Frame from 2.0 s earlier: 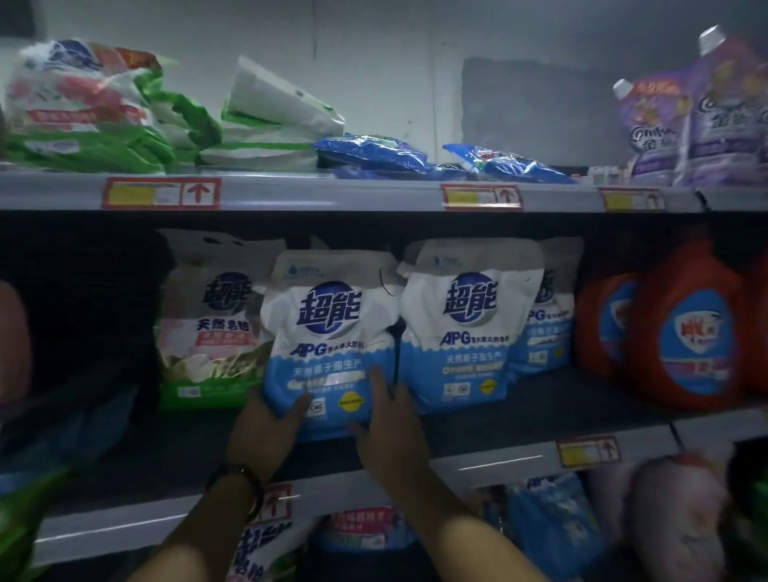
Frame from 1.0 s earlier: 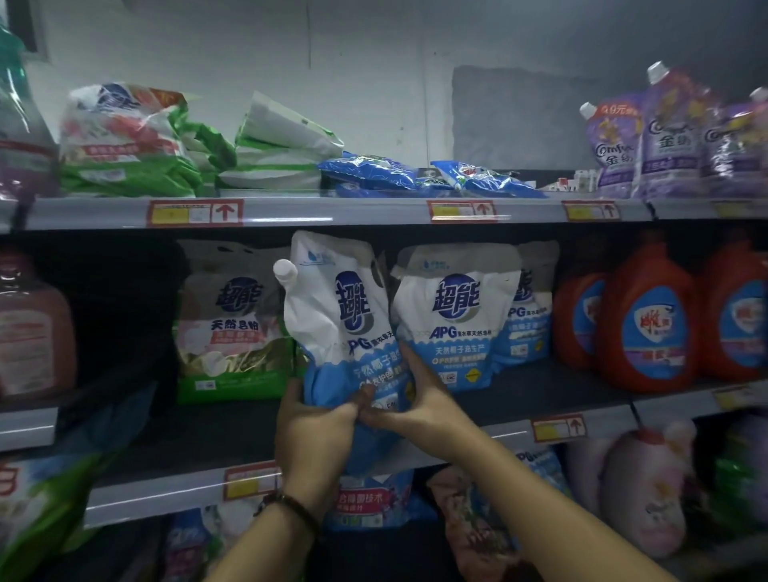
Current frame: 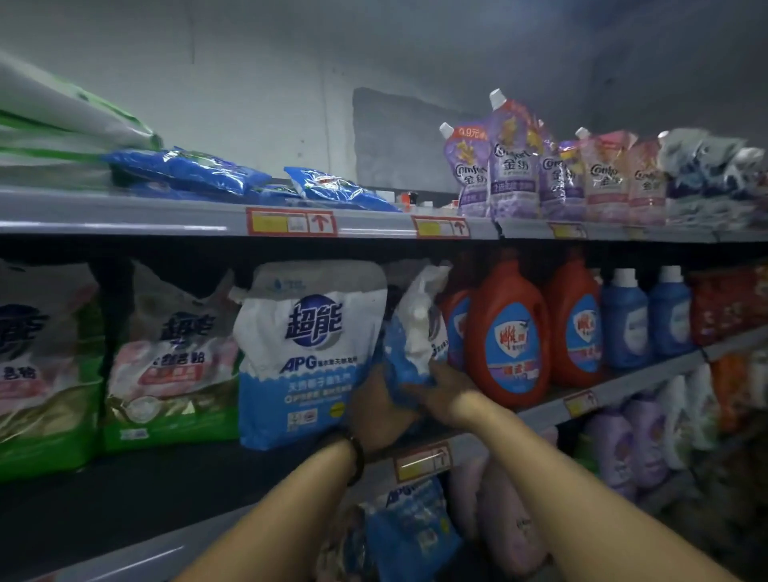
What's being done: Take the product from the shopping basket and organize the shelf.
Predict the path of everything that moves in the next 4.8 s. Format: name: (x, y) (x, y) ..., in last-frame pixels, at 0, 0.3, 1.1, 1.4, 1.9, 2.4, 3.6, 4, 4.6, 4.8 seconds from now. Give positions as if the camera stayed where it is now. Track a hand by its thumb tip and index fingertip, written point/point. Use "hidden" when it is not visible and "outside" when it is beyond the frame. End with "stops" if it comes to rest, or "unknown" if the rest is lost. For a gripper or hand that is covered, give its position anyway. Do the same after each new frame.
white and blue APG spouted pouch: (410, 528) (410, 528) (410, 528) (410, 528) (409, 518) (409, 533) outside (386, 535) (315, 373) (311, 337)
left hand: (423, 402)/(414, 377) (382, 440)/(385, 421) outside outside (426, 540)/(403, 542) (410, 550)/(389, 540) outside outside (283, 493)/(232, 468) (288, 415)/(228, 397)
right hand: (400, 382)/(416, 365) (401, 438)/(417, 411) outside outside outside/(419, 568) outside/(453, 579) unknown

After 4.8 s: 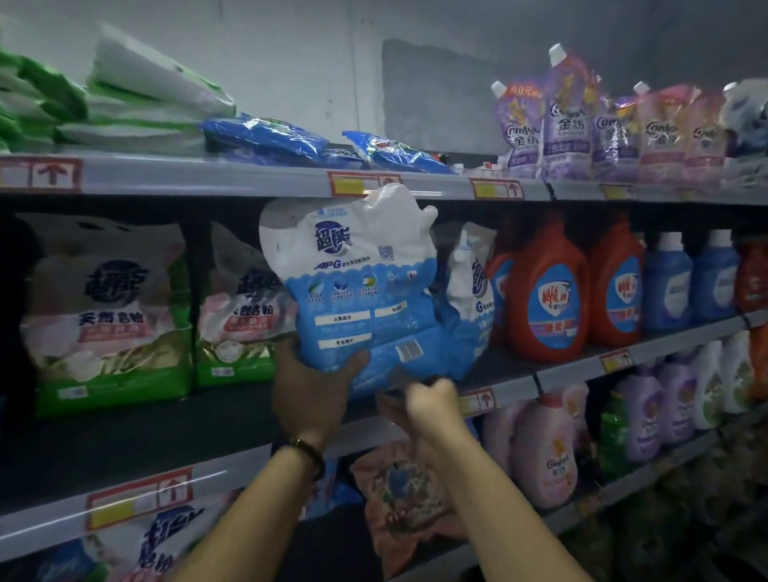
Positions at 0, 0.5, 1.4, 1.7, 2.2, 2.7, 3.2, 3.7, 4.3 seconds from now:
white and blue APG spouted pouch: (366, 294) (374, 313) (395, 303) stops
green and white soap powder bag: (156, 546) (156, 546) (156, 546) (156, 546) (156, 546) (172, 565) (177, 563) outside outside
left hand: (367, 354)/(314, 338) (382, 382)/(333, 358) outside outside outside outside outside outside outside
right hand: (384, 372)/(393, 376) (398, 400)/(411, 381) outside outside outside outside/(185, 580) outside/(188, 576) outside outside

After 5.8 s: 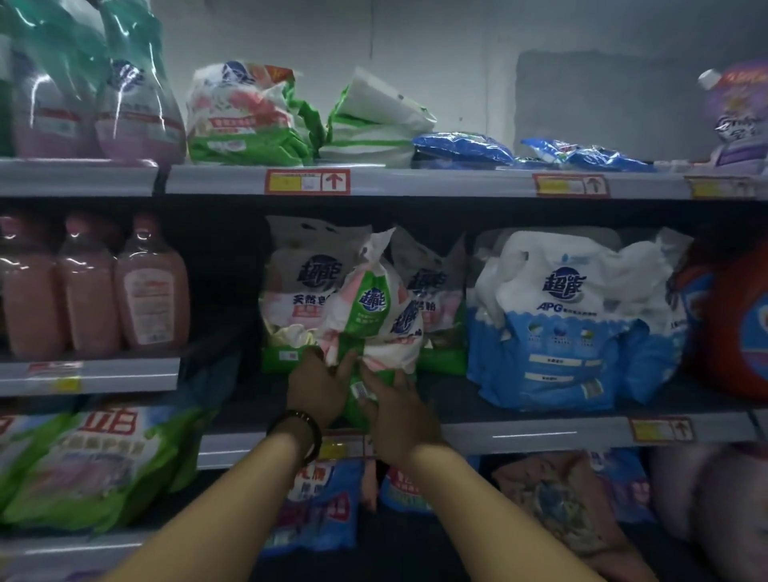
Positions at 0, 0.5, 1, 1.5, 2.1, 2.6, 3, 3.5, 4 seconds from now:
green and white soap powder bag: (370, 330) (411, 336) stops
blue detergent powder bag: (318, 506) (318, 506) (318, 506) (318, 506) (318, 506) (306, 493) (340, 514) (400, 546) (444, 546)
left hand: (354, 353)/(334, 365) (371, 511)/(370, 507) outside outside (324, 551)/(319, 560) (321, 562)/(319, 560) (339, 562)/(333, 562) (359, 560)/(345, 569) outside/(415, 576)
right hand: (360, 393)/(356, 355) (395, 489)/(396, 452) outside outside (354, 545)/(366, 532) (327, 524)/(346, 523) (371, 540)/(381, 549) (432, 580)/(440, 576) (496, 575)/(500, 550)

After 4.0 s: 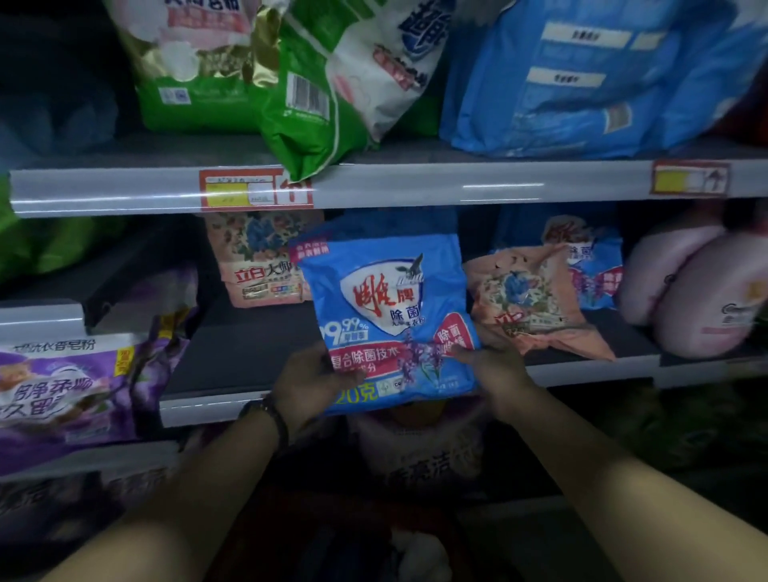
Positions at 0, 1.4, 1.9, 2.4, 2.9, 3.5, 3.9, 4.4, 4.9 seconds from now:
blue detergent powder bag: (390, 318) (415, 270) stops
pink floral detergent bag: (532, 302) (528, 303) (539, 319) (565, 305) (485, 336) (313, 354) (269, 305) (268, 328) (268, 328)
left hand: (365, 378)/(360, 350) (521, 327)/(498, 337) (547, 322)/(543, 329) (569, 310)/(558, 296) (483, 330)/(480, 323) (280, 360)/(278, 351) (244, 302)/(233, 303) (231, 497)/(239, 441) (79, 574)/(71, 574)
right hand: (448, 347)/(455, 328) (539, 347)/(544, 322) (565, 366)/(559, 353) (582, 369)/(591, 351) (546, 381)/(529, 366) (375, 386)/(385, 366) (322, 331)/(329, 316) (274, 419)/(275, 404) (158, 491)/(167, 474)

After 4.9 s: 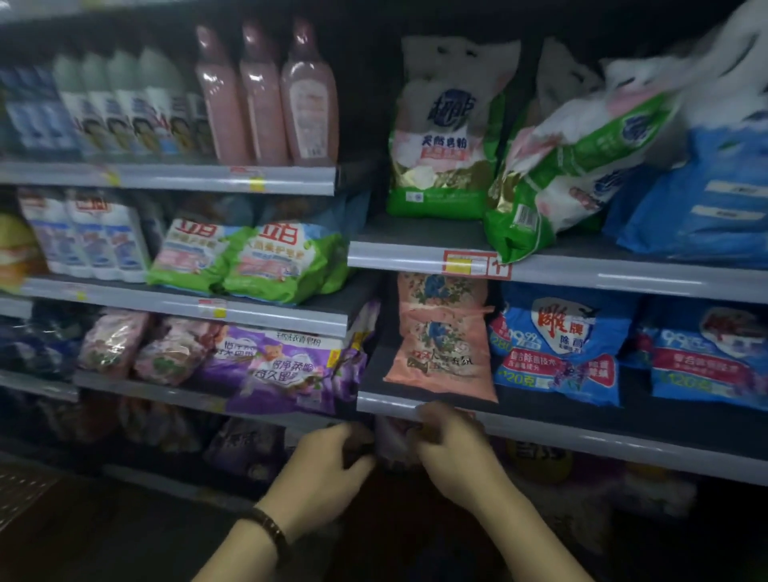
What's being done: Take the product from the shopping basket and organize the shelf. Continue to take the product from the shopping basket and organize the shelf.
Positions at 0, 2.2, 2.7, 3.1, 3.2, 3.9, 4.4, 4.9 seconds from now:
white and blue APG spouted pouch: hidden hidden hidden (517, 545) (525, 519) (572, 489) (701, 310) outside

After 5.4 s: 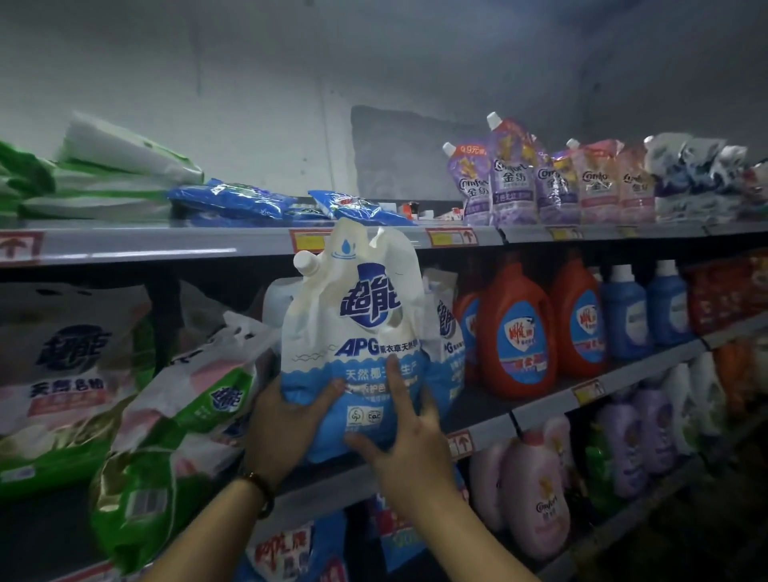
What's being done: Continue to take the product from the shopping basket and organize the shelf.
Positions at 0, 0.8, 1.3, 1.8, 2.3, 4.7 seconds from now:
white and blue APG spouted pouch: (358, 346) (431, 358) (452, 338) (464, 351) (463, 354) hidden
left hand: (346, 384)/(327, 371) (418, 387)/(375, 376) (454, 389)/(407, 361) (446, 409)/(424, 373) (447, 427)/(429, 402) outside
right hand: (343, 433)/(395, 352) (425, 452)/(460, 366) (452, 402)/(456, 342) (469, 406)/(471, 349) (488, 412)/(498, 371) outside

